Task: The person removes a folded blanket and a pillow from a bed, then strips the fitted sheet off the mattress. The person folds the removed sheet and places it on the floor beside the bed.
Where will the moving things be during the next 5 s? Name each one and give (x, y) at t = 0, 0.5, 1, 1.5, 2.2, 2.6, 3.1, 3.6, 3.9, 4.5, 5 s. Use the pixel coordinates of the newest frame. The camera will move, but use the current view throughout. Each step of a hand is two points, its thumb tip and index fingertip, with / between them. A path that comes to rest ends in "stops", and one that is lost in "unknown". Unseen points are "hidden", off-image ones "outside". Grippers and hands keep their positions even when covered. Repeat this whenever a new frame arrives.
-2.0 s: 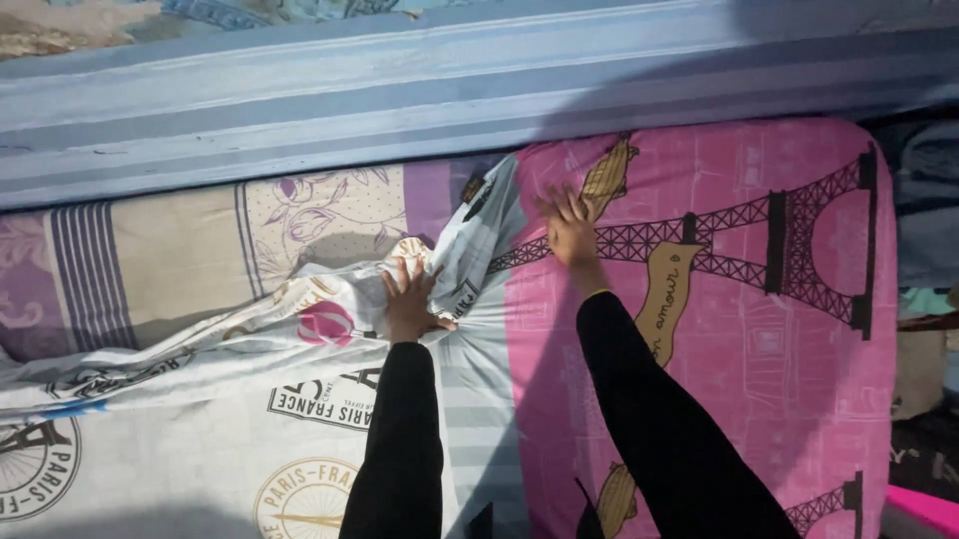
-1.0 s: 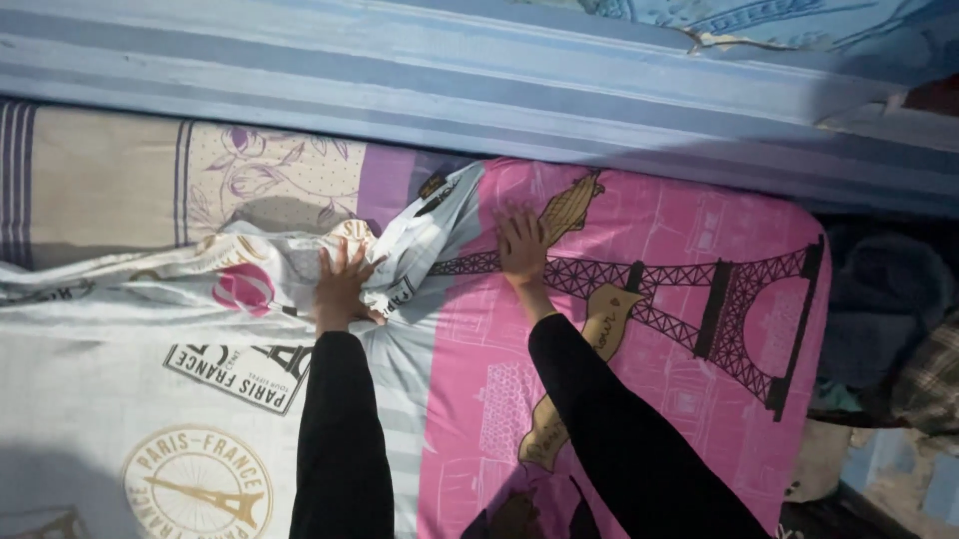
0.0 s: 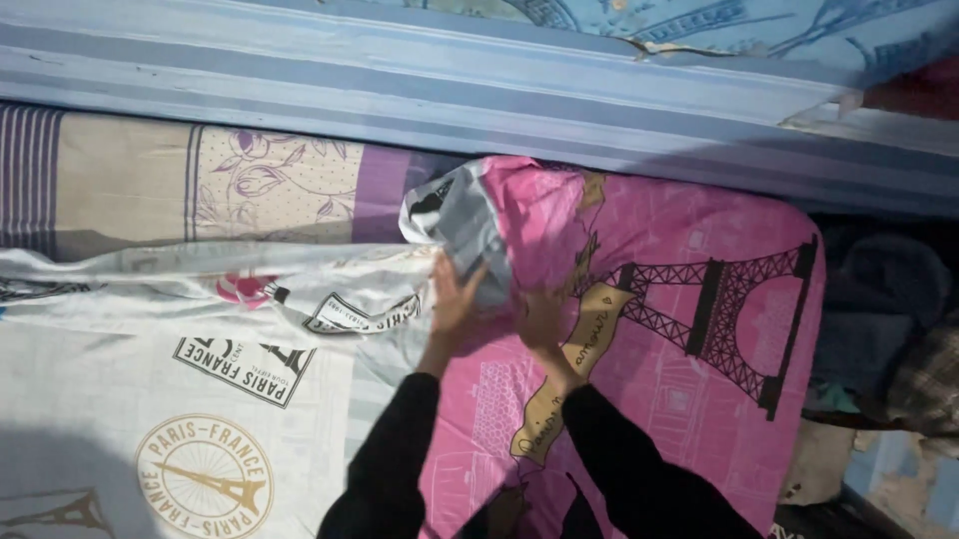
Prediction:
pink and white Paris-print fitted sheet: (457, 374) (485, 363) (496, 357) (468, 351) (463, 343) (469, 344) (485, 334) (495, 343) (505, 352) (501, 356) (548, 362)
left hand: (477, 282)/(492, 263) (519, 248)/(513, 212) (519, 241)/(525, 220) (590, 309)/(589, 277) (576, 294)/(588, 265) (575, 293)/(587, 265) (566, 294)/(582, 266) (562, 290)/(580, 265) (560, 289)/(577, 264) (557, 288)/(573, 263) (687, 258)/(666, 219)
right hand: (516, 298)/(517, 301) (575, 249)/(575, 228) (577, 203)/(578, 200) (597, 271)/(604, 279) (593, 273)/(601, 280) (596, 273)/(600, 279) (601, 273)/(597, 264) (676, 240)/(673, 216) (675, 228)/(669, 221) (676, 276)/(681, 263) (705, 302)/(709, 296)

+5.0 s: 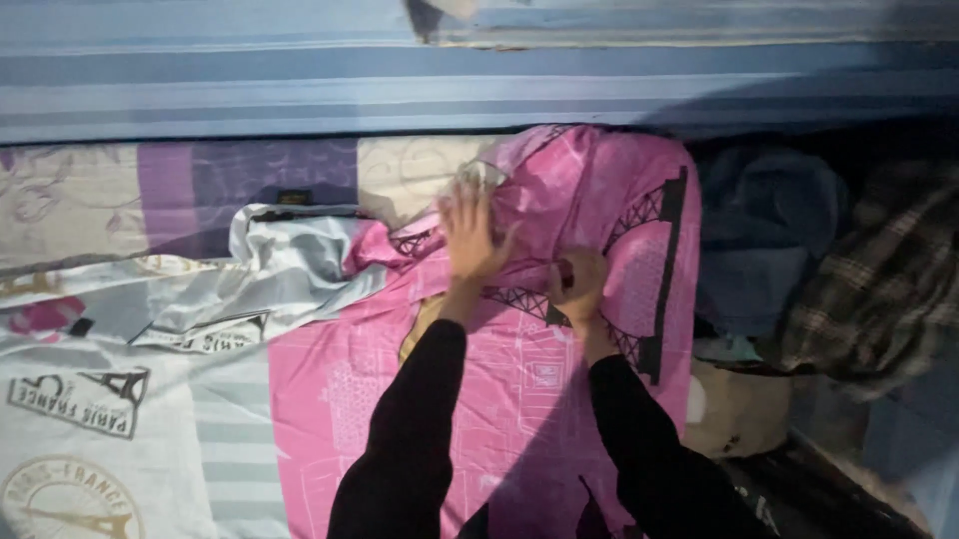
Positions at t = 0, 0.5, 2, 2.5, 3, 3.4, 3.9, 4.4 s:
pink and white Paris-print fitted sheet: (367, 359) (386, 341) (406, 328) (416, 308) (434, 310) (429, 318) (437, 314) (428, 323)
left hand: (524, 220)/(488, 178) (536, 182)/(540, 168) (561, 250)/(554, 245) (548, 250)/(541, 243) (571, 252)/(553, 216) (566, 254)/(549, 218) (559, 250)/(555, 213) (556, 252)/(557, 216)
right hand: (551, 267)/(558, 259) (549, 268)/(565, 243) (567, 262)/(573, 242) (581, 255)/(580, 236) (601, 200)/(600, 190) (606, 212)/(604, 225) (603, 251)/(620, 271) (602, 172)/(600, 167)

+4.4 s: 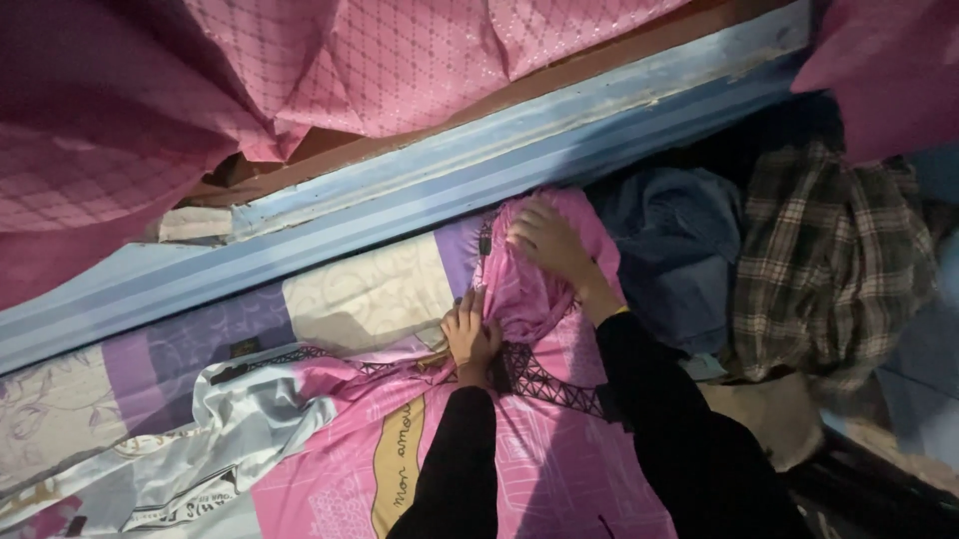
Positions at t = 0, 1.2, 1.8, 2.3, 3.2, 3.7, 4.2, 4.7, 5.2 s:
pink and white Paris-print fitted sheet: (382, 427) (393, 421) (399, 436) (406, 460) (383, 519) (390, 520) outside outside outside
left hand: (494, 319)/(481, 287) (483, 306)/(484, 294) (499, 315)/(485, 294) (504, 329)/(491, 310) (627, 441)/(637, 397) (619, 418)/(624, 379) outside outside outside/(625, 528)
right hand: (505, 237)/(505, 232) (592, 353)/(616, 323) (614, 337)/(615, 322) (607, 337)/(601, 336) (569, 453)/(560, 450) (623, 466)/(627, 455) (661, 452)/(672, 436) (646, 483)/(649, 478) outside

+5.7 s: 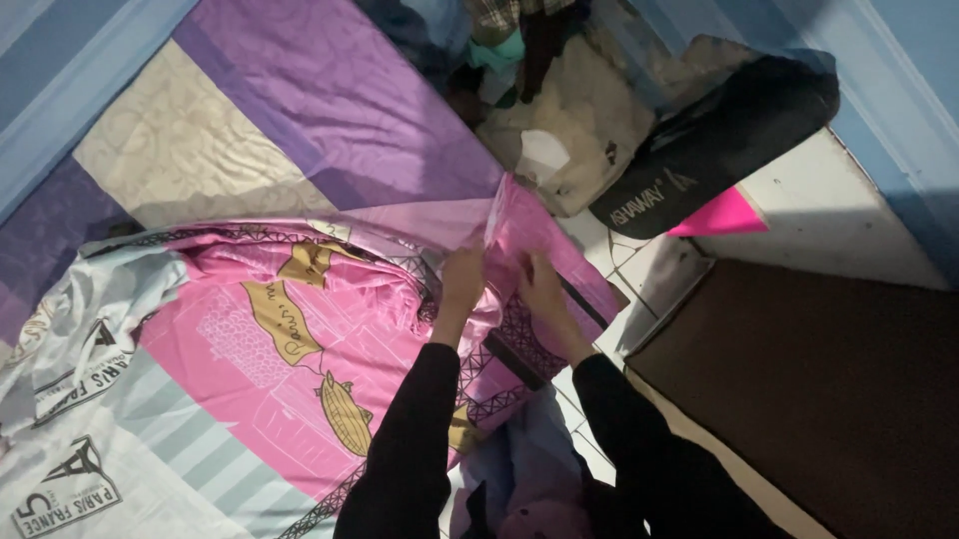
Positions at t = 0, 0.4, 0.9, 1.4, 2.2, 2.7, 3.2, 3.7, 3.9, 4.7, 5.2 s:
pink and white Paris-print fitted sheet: (277, 367) (270, 376) (287, 390) (285, 410) (302, 454) (288, 450) (292, 476) (311, 478) (318, 464) (371, 455) (372, 442)
left hand: (478, 266)/(482, 254) (482, 353)/(496, 332) (518, 334)/(491, 304) (555, 359)/(556, 332) (542, 412)/(556, 381) (529, 395)/(510, 359) (528, 373)/(529, 355) (500, 424)/(491, 402) (495, 416)/(477, 394) (496, 421)/(495, 417) (498, 433)/(495, 427)
right hand: (512, 266)/(519, 254) (533, 228)/(539, 221) (545, 257)/(543, 248) (562, 362)/(557, 372) (609, 332)/(607, 316) (597, 389)/(594, 393) (581, 402)/(573, 398) (547, 353)/(551, 336) (537, 358)/(539, 326) (576, 386)/(594, 349) (596, 344)/(590, 345)

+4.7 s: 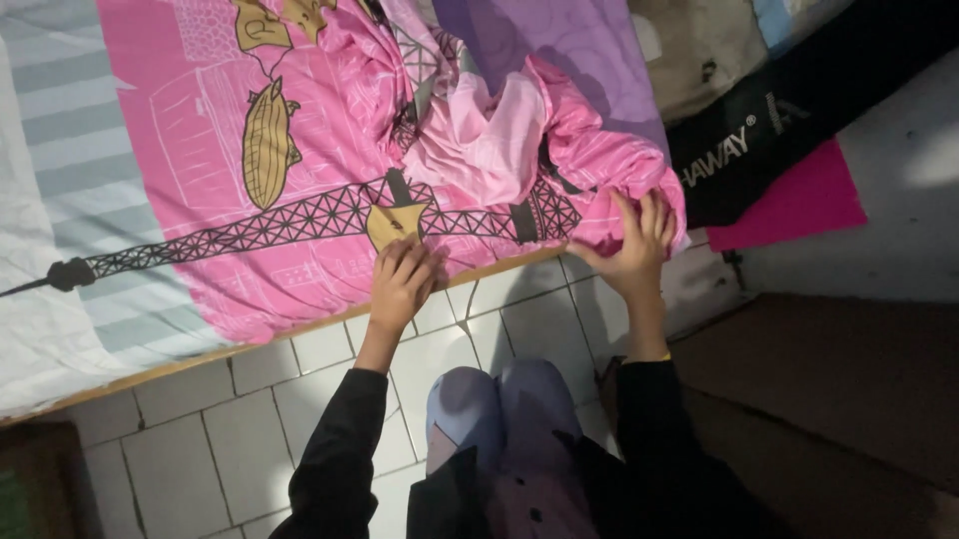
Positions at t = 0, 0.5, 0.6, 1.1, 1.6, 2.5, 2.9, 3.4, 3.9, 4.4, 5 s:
pink and white Paris-print fitted sheet: (262, 172) (274, 173) (272, 169) (289, 183) (305, 183) (309, 201) (299, 195) (306, 216) (298, 221) (287, 220) (279, 219)
left hand: (440, 267)/(443, 254) (438, 269)/(437, 259) (435, 266)/(432, 259) (408, 251)/(410, 249) (396, 171)/(397, 170) (453, 286)/(434, 293) (434, 278)/(436, 293) (389, 288)/(397, 313) (391, 219)/(386, 227) (399, 307)/(384, 310) (370, 302)/(378, 313)
right hand: (567, 249)/(614, 192) (610, 230)/(601, 231) (609, 230)/(602, 232) (635, 194)/(634, 189) (582, 106)/(585, 106) (554, 249)/(584, 255) (571, 239)/(574, 240) (619, 247)/(619, 238) (530, 160)/(542, 143) (488, 296)/(513, 295) (494, 257)/(493, 269)

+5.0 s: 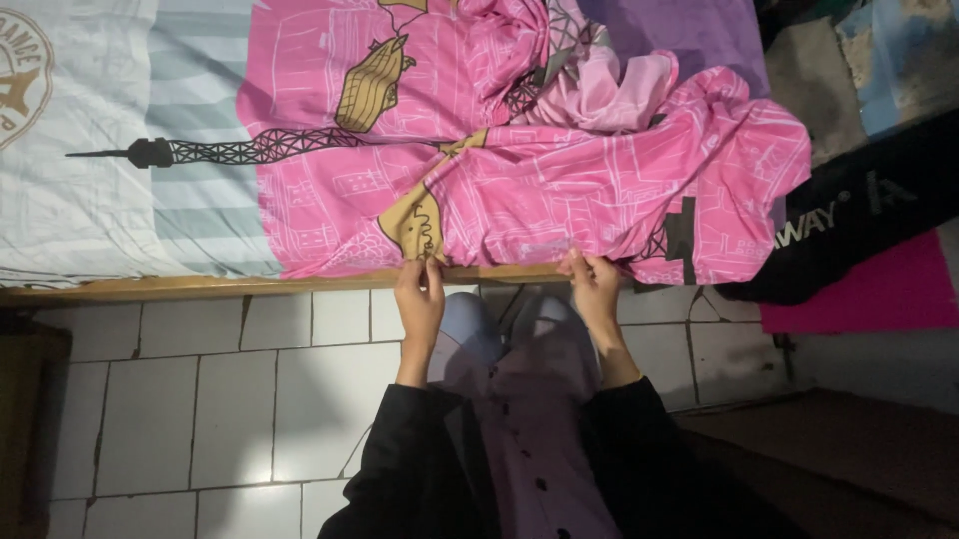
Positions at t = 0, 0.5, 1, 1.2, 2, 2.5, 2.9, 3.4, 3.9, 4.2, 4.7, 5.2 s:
pink and white Paris-print fitted sheet: (367, 150) (361, 143) (362, 140) (365, 148) (378, 161) (374, 160) (351, 152) (372, 155) (354, 179) (347, 174) (326, 180) (253, 168)
left hand: (428, 261)/(433, 276) (382, 272)/(397, 289) (388, 209)/(387, 231) (399, 235)/(398, 245) (464, 265)/(475, 281) (320, 259)/(347, 275) (385, 185)/(384, 179) (384, 191)/(384, 177) (328, 290)/(284, 277) (298, 291)/(288, 285) (281, 284)/(284, 275) (134, 219)/(138, 207)
right hand: (566, 251)/(560, 265) (602, 246)/(594, 245) (545, 157)/(550, 169) (534, 192)/(546, 184) (569, 265)/(565, 281) (589, 159)/(584, 156) (524, 126)/(533, 120) (451, 226)/(455, 196) (359, 286)/(319, 261) (370, 272)/(340, 258) (348, 269)/(340, 263) (259, 151)/(245, 142)

